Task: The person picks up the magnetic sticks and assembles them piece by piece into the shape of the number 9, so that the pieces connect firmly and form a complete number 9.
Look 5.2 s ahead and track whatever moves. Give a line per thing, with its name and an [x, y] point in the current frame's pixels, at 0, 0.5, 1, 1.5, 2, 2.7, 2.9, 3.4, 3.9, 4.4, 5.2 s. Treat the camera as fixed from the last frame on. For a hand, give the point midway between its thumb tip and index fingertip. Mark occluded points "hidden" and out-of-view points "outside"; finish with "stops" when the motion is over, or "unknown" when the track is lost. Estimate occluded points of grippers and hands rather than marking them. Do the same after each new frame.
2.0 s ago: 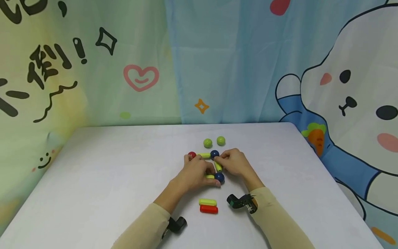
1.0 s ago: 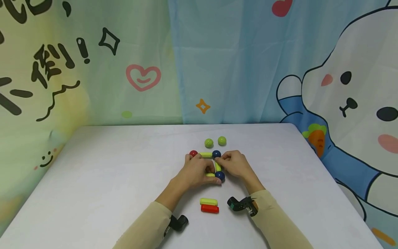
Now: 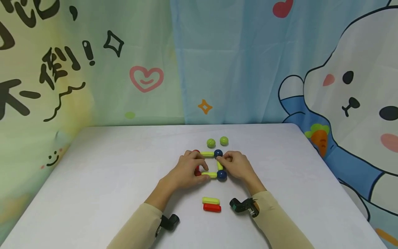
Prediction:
yellow-green magnetic stick: [211, 201] [211, 201] [211, 201] [211, 201] [211, 201] [211, 201] [211, 201] [211, 201] [215, 196] [220, 195] [224, 189]
left hand: [213, 173] [210, 172] [207, 168] [205, 167] stops
right hand: [224, 159] [227, 161] [226, 162] [226, 162] [223, 171] [218, 182] [215, 186] [213, 194] [215, 196] [221, 193] [227, 184]

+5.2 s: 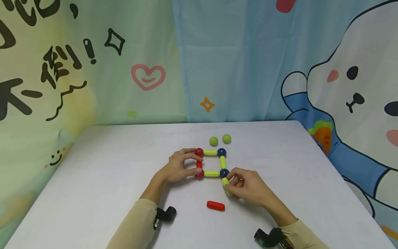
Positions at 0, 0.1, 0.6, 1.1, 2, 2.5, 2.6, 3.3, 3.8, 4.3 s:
right hand: [230, 182] [231, 183] [232, 182] [231, 182] [230, 179] [234, 166] [233, 163] [233, 146] [232, 140] [230, 138]

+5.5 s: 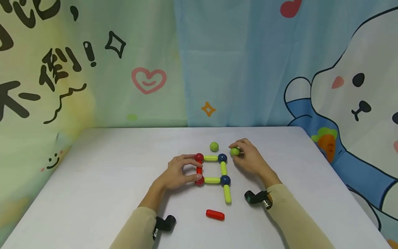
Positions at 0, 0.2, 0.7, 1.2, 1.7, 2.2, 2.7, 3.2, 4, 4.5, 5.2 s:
green magnetic ball: [235, 151] [236, 155] [239, 160] [242, 166] [243, 172] [244, 181] [244, 184] [245, 189] [246, 200] [238, 206] [232, 209]
left hand: [206, 172] [206, 172] [207, 171] [207, 170] [211, 171] [220, 180] [228, 185] [233, 189] stops
right hand: [236, 152] [235, 154] [237, 160] [242, 165] [244, 171] [246, 181] [247, 184] [248, 188] [246, 198] [241, 204] [237, 206]

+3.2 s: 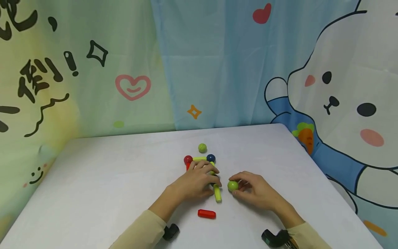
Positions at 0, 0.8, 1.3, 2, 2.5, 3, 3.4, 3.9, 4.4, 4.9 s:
green magnetic ball: [233, 186] [233, 196] [226, 203] [221, 206] stops
left hand: [221, 187] [222, 189] [222, 189] [222, 188] [219, 184] [208, 182] [202, 186] [201, 192] [196, 189] [197, 178]
right hand: [235, 185] [234, 195] [229, 201] [225, 203] [225, 201] stops

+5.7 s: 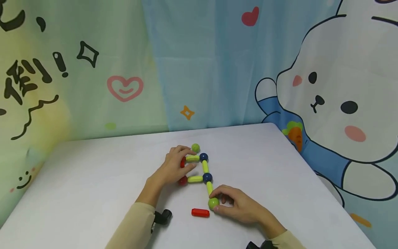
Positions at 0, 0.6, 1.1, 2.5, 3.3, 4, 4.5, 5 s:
green magnetic ball: [195, 148] [194, 148] [196, 150] hidden [172, 165] [166, 182] [164, 186] [162, 192]
left hand: [201, 159] [203, 147] [205, 148] [192, 150] [183, 165] [176, 179] [173, 185] [171, 189]

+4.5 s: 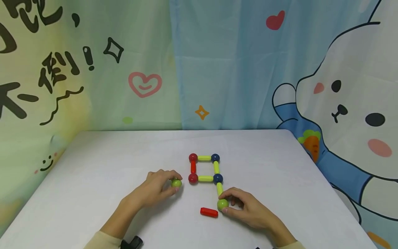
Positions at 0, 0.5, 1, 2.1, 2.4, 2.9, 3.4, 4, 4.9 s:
left hand: [185, 183] [183, 187] [183, 186] [202, 194] [206, 201] [209, 207] [213, 209] [210, 208] [211, 204]

